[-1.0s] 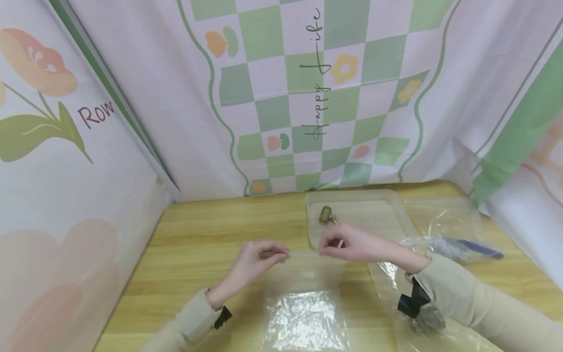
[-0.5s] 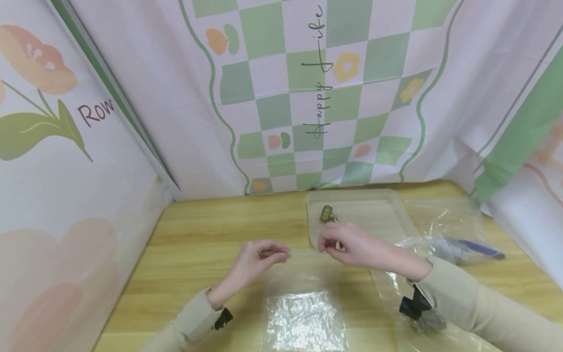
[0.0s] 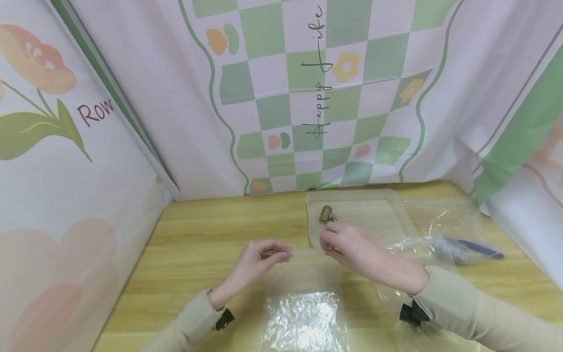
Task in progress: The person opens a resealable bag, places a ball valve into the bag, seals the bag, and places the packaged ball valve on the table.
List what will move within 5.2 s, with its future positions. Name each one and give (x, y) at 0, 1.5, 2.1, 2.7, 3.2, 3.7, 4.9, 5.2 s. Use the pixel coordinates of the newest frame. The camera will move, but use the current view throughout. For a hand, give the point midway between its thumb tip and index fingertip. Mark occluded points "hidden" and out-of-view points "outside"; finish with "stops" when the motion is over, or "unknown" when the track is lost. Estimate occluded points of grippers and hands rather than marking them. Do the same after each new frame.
right hand: (338, 249) (341, 247) (337, 248) (340, 249) (336, 252) (344, 261) stops

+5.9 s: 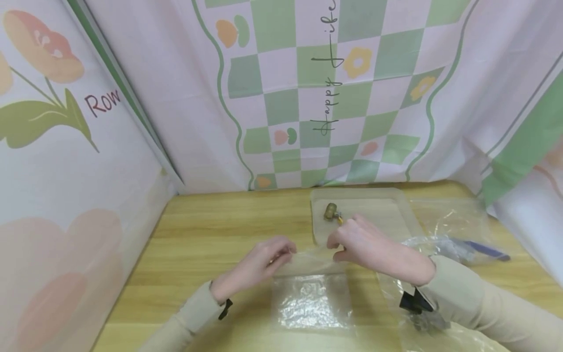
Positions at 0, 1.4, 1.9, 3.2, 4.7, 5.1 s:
right hand: (351, 257) (345, 261) (342, 253) (347, 254) (354, 245) (352, 249)

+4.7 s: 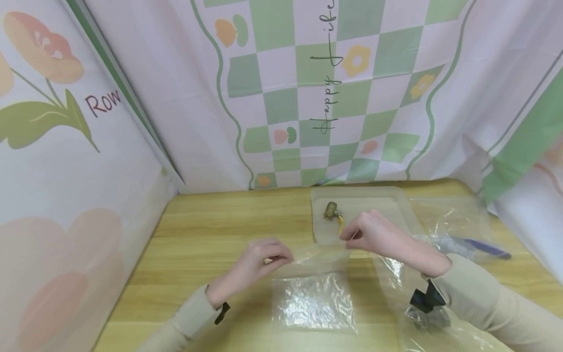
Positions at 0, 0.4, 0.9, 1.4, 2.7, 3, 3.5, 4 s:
right hand: (354, 244) (351, 248) (348, 257) (346, 257) (348, 223) (352, 212) (354, 207) (353, 212)

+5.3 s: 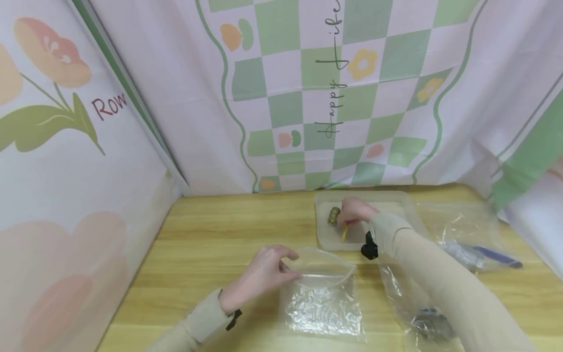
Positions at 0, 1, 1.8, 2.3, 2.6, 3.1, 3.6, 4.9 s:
brass ball valve with yellow handle: (336, 216) (332, 217) (335, 202) (332, 204) (325, 208) (317, 218) (310, 231) (313, 266)
right hand: (358, 221) (353, 223) (353, 205) (351, 206) (347, 210) (338, 221) (331, 232) (337, 260)

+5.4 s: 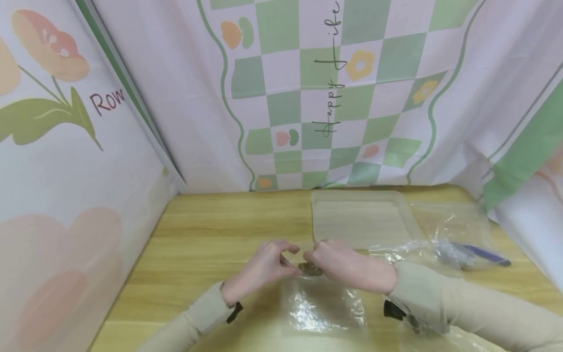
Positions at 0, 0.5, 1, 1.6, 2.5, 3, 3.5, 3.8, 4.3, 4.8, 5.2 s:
brass ball valve with yellow handle: (311, 268) (311, 276) (313, 277) (314, 277) (314, 277) (314, 278) (314, 277) (315, 281) (315, 286) stops
left hand: (312, 262) (313, 264) (313, 263) (315, 263) (311, 259) (308, 248) (304, 255) (300, 251) (302, 251) (304, 249) (310, 251)
right hand: (326, 266) (325, 272) (331, 273) (344, 257) (373, 254) (372, 253) (367, 250) (368, 245) (362, 248) (365, 247) (359, 248)

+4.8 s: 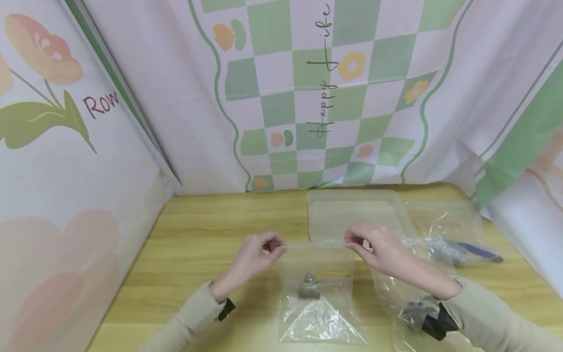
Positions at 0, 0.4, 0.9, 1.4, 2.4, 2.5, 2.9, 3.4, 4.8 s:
left hand: (299, 249) (305, 250) (309, 250) (313, 251) (324, 254) (324, 255) (325, 253) (318, 252) (290, 238)
right hand: (358, 245) (352, 247) (350, 248) (346, 247) (339, 253) (337, 253) (333, 253) (340, 251) (357, 240)

